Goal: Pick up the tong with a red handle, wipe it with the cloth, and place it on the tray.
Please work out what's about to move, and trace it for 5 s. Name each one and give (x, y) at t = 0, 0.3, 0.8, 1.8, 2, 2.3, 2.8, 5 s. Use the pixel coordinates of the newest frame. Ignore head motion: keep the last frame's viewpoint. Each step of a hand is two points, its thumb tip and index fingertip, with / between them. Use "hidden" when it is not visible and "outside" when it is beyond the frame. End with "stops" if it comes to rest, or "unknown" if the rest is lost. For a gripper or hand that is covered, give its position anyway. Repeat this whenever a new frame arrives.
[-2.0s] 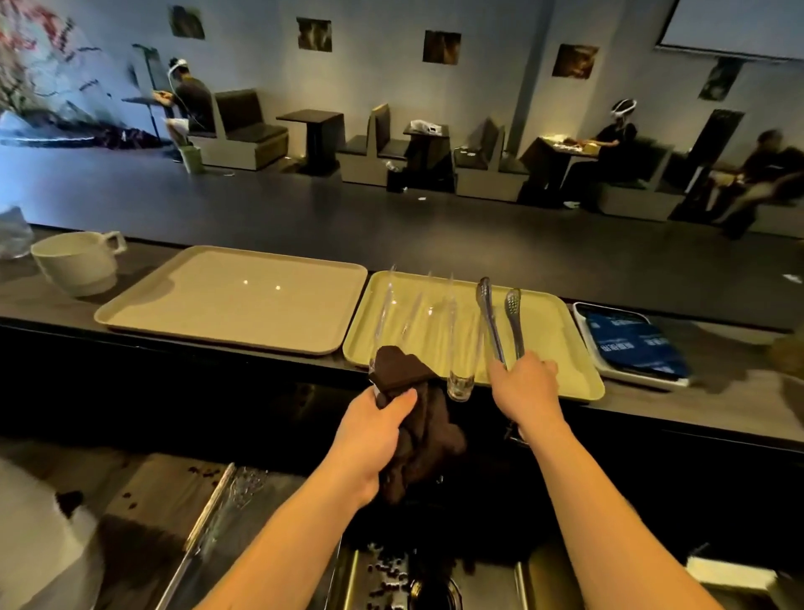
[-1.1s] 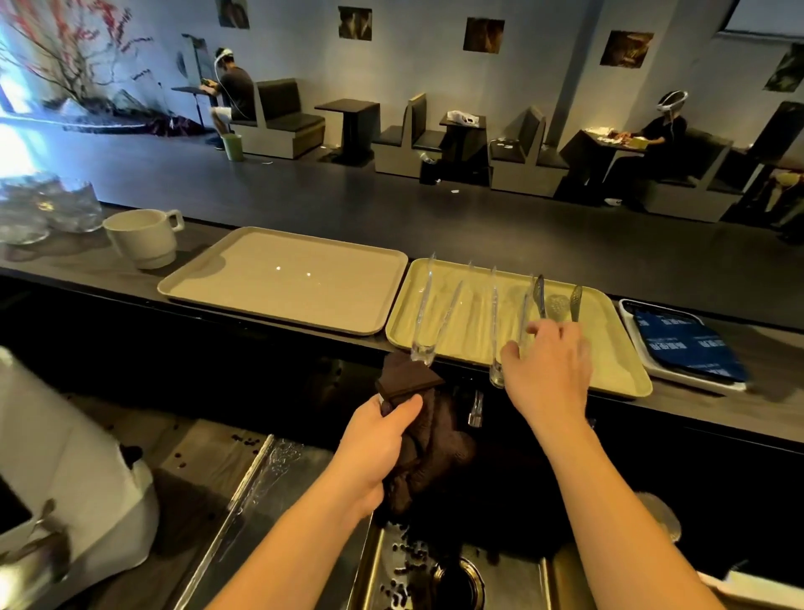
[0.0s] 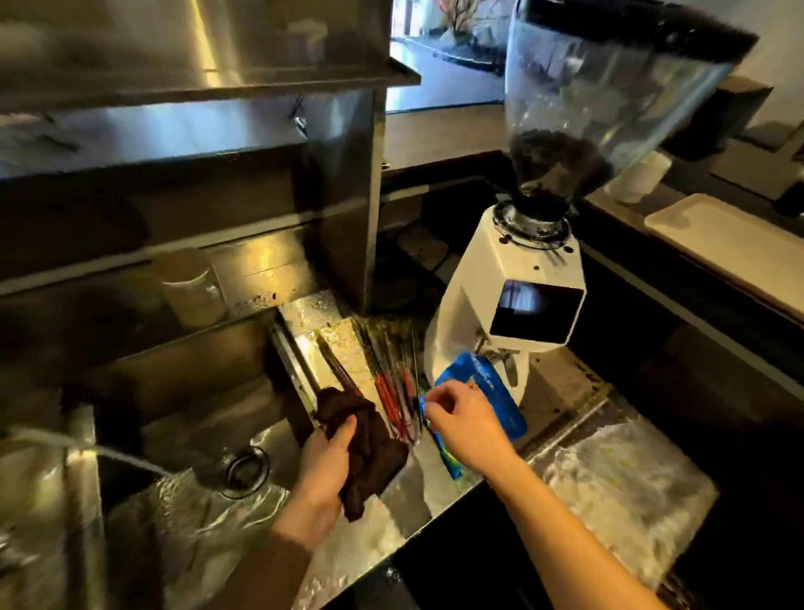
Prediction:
dark brown cloth: (364, 447) (350, 442) (322, 454) (219, 464) (132, 485) (83, 480) (144, 449) (138, 440)
red-handled steel tongs: (394, 380) (394, 380) (387, 379) (293, 392) (215, 429) (155, 469) (160, 457) (166, 462)
left hand: (354, 419)/(361, 415) (338, 417)/(339, 415) (310, 416)/(305, 430) (193, 443)/(207, 443) (87, 468)/(127, 457) (21, 468)/(88, 452) (122, 433)/(140, 421) (119, 445)/(127, 433)
right hand: (424, 406)/(423, 405) (396, 405)/(396, 399) (379, 421)/(379, 418) (291, 428)/(282, 424) (224, 475)/(217, 476) (171, 517)/(170, 515) (171, 499)/(175, 503) (185, 503)/(171, 501)

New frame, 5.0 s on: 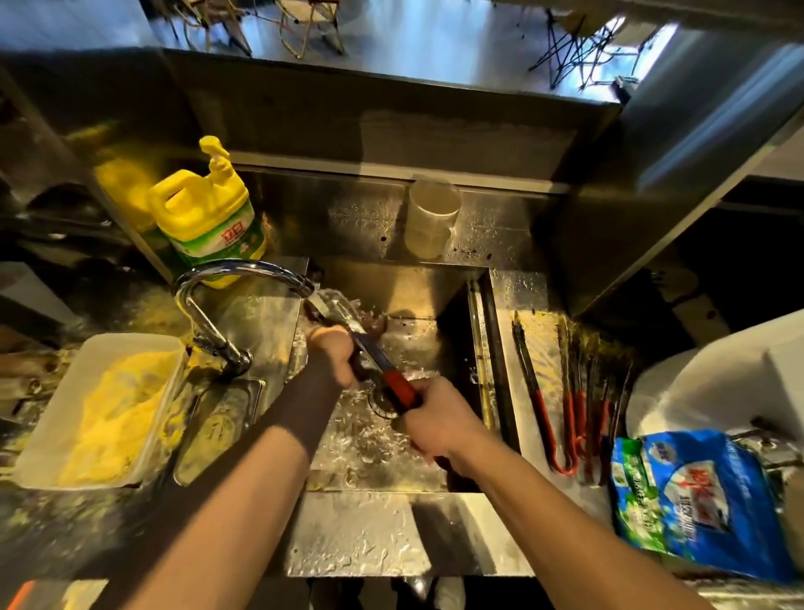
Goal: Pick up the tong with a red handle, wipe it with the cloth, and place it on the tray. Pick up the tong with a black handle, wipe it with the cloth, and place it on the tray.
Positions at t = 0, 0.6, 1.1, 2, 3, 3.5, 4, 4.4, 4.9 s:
dark brown cloth: (362, 340) (368, 340) (330, 385) (498, 404) outside outside outside outside (633, 524)
red-handled steel tongs: (387, 375) (389, 370) (441, 376) (635, 398) outside outside outside hidden hidden
left hand: (347, 336)/(358, 329) (356, 336)/(369, 331) (324, 367)/(321, 372) (502, 384)/(510, 382) outside outside outside outside (640, 500)/(644, 490)
right hand: (399, 423)/(389, 414) (398, 418)/(389, 404) (454, 423)/(448, 405) (604, 452)/(603, 440) outside outside outside outside (749, 516)/(751, 534)

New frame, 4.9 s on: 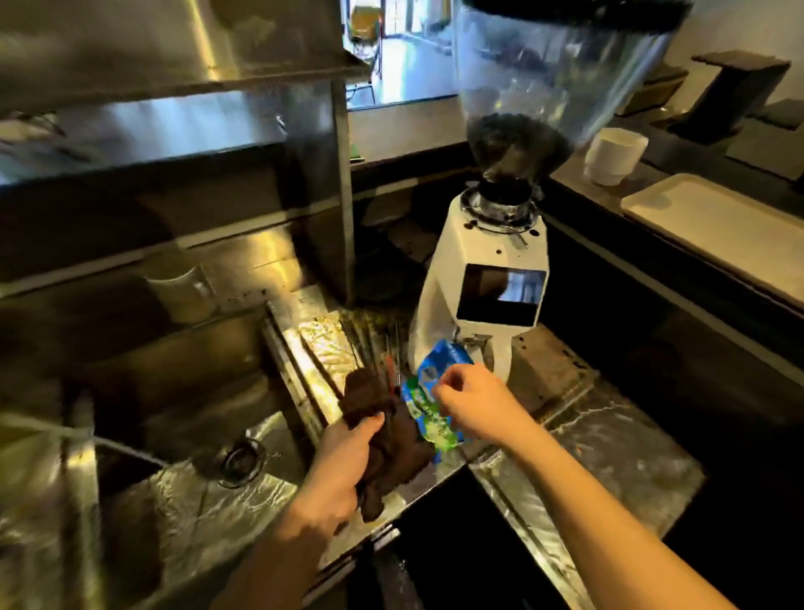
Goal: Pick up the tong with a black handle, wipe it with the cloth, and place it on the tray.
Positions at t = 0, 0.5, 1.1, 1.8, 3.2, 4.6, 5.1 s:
dark brown cloth: (387, 440) (322, 438) (305, 422) (66, 460) (97, 448) hidden (89, 443)
dark-handled perforated steel tongs: (379, 359) (379, 359) (384, 347) (91, 454) (129, 422) (105, 464) (116, 453)
left hand: (382, 420)/(388, 411) (312, 418)/(314, 413) (293, 403)/(294, 402) (14, 443)/(69, 444) (80, 431)/(93, 435) unknown
right hand: (435, 387)/(441, 398) (381, 389)/(392, 379) (382, 359)/(394, 363) (123, 487)/(97, 483) (133, 442)/(153, 457) (139, 492)/(131, 486) (169, 485)/(167, 476)

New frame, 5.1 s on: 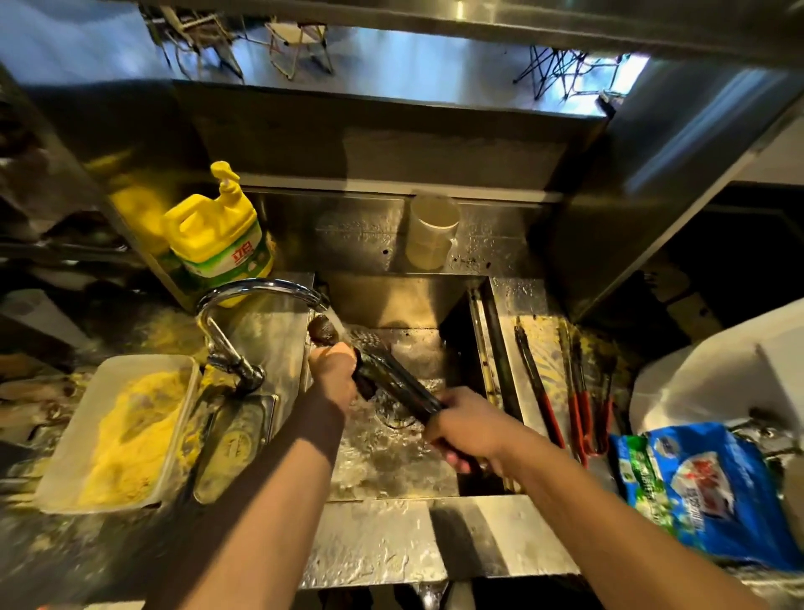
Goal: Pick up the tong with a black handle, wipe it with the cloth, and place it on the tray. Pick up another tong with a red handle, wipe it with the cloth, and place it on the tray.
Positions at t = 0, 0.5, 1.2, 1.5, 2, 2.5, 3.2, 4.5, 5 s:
dark brown cloth: (342, 350) (383, 412) (769, 528) outside outside outside outside (542, 439) (517, 424)
dark-handled perforated steel tongs: (408, 392) (472, 378) outside outside outside outside outside hidden hidden
left hand: (350, 344)/(346, 339) (380, 392)/(384, 395) (789, 500)/(789, 499) outside outside outside outside (543, 417)/(540, 420) (520, 396)/(516, 401)
right hand: (430, 440)/(423, 427) (498, 421)/(484, 366) outside outside outside outside outside (556, 425)/(564, 424) (566, 402)/(576, 407)

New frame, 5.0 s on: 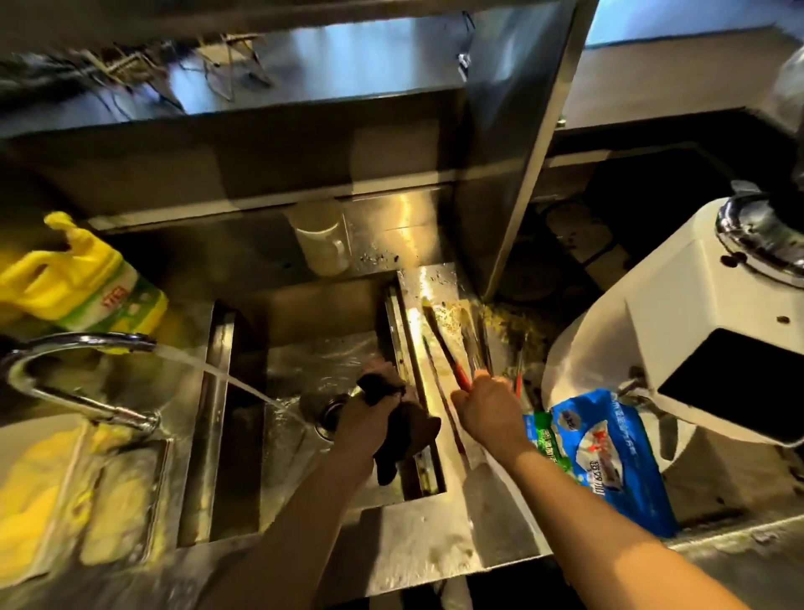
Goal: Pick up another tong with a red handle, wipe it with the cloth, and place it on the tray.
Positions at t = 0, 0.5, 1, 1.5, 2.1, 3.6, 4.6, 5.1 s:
dark brown cloth: (398, 425) (228, 401) (223, 394) (271, 376) (243, 382) (270, 372) (261, 377) (252, 441)
red-handled steel tongs: (462, 371) (313, 400) (250, 418) (269, 409) (307, 402) (266, 410) (253, 412) (341, 392)
left hand: (398, 395)/(398, 400) (204, 379)/(222, 378) (224, 382)/(233, 373) (245, 369)/(254, 361) (220, 371)/(240, 372) (254, 368)/(270, 366) (250, 370)/(262, 366) (241, 424)/(249, 424)
right hand: (456, 390)/(472, 393) (309, 459)/(298, 435) (237, 470)/(237, 461) (264, 460)/(265, 448) (285, 423)/(294, 434) (266, 468)/(257, 448) (261, 465)/(255, 451) (329, 446)/(332, 426)

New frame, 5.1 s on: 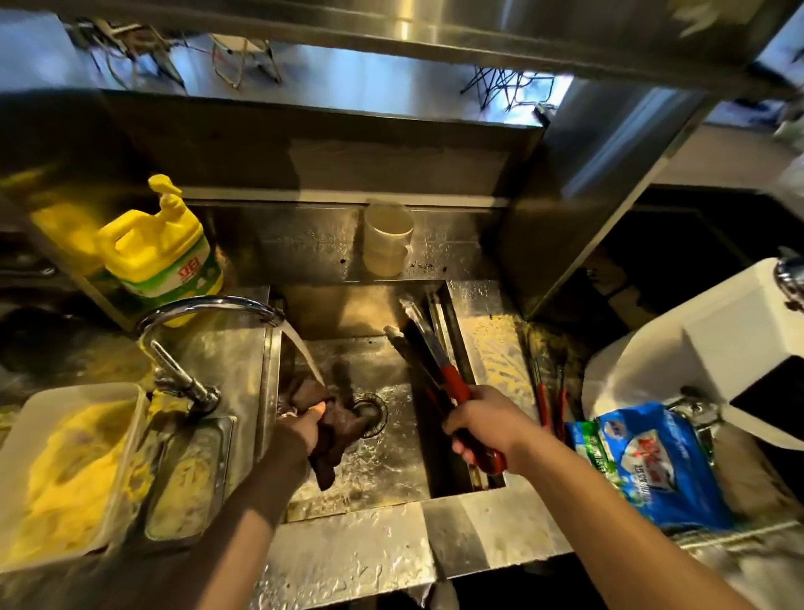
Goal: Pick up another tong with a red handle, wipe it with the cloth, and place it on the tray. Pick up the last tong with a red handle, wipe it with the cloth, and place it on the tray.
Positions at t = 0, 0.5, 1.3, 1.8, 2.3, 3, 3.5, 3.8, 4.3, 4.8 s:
dark brown cloth: (332, 425) (426, 422) outside outside outside outside (664, 504) (551, 455) (523, 438) (490, 430)
red-handled steel tongs: (446, 384) (517, 392) outside outside outside outside outside outside hidden hidden
left hand: (322, 407)/(328, 409) (429, 403)/(430, 398) outside outside outside outside (675, 480)/(665, 470) (548, 428)/(557, 433) (524, 415)/(515, 411) (492, 405)/(479, 401)
right hand: (449, 429)/(446, 412) (545, 448)/(513, 398) outside outside outside outside (766, 459)/(791, 484) (629, 431)/(647, 452) (566, 411)/(570, 413) (549, 388)/(546, 389)

